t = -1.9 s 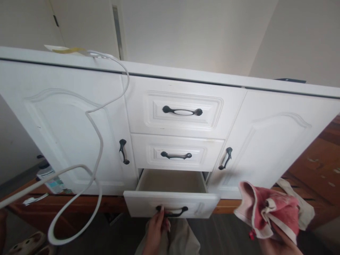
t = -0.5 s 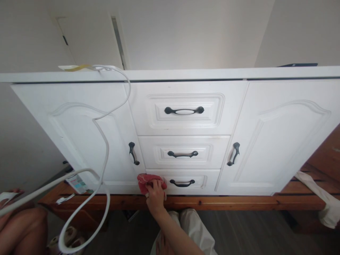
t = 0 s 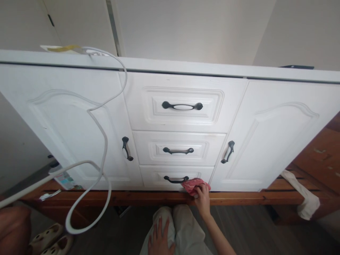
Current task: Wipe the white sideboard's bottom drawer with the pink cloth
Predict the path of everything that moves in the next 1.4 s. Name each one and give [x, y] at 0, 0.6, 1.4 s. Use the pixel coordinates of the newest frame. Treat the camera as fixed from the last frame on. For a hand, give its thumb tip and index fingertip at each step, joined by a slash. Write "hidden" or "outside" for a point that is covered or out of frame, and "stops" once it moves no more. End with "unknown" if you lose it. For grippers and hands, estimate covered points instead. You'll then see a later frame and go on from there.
pink cloth: [195, 186] [208, 166] [210, 205]
left hand: [169, 247]/[167, 220] [171, 237]/[166, 216] [175, 194]/[178, 180]
right hand: [196, 193]/[191, 189] [209, 174]/[210, 169] [214, 215]/[213, 209]

